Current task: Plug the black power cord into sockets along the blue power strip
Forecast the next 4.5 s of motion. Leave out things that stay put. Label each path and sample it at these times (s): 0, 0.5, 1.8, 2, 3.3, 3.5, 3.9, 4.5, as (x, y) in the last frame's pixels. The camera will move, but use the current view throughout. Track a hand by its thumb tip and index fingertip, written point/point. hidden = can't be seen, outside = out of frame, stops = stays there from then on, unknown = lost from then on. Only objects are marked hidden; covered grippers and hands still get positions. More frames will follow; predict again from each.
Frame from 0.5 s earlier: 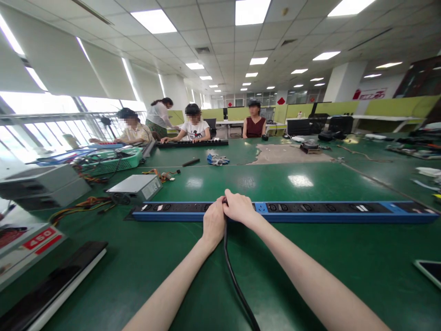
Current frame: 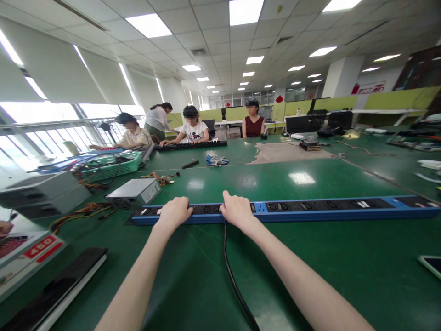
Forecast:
black power cord: (227, 262) (227, 260) (227, 259) (226, 260) (229, 262) (248, 262) (271, 261) (267, 263)
left hand: (193, 206)/(188, 207) (198, 204)/(199, 205) (194, 206)/(195, 205) (196, 204)/(195, 206) (193, 210)/(195, 207) stops
right hand: (226, 204)/(227, 200) (228, 205)/(229, 197) (228, 205)/(230, 199) (228, 205)/(230, 199) (230, 199)/(232, 198) (241, 196)/(243, 196) (261, 199)/(262, 198) (260, 203)/(262, 201)

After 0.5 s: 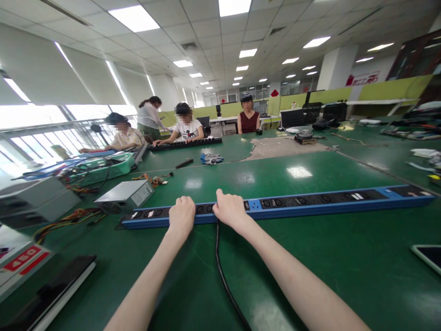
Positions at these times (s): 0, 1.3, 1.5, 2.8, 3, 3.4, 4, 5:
black power cord: (218, 261) (218, 260) (217, 261) (221, 263) (241, 262) (263, 260) (259, 262) (259, 266)
right hand: (219, 204)/(220, 197) (218, 205)/(221, 198) (219, 204)/(221, 198) (220, 198)/(223, 197) (232, 194)/(235, 194) (253, 196)/(254, 196) (252, 201)/(254, 199) (258, 201)/(257, 195)

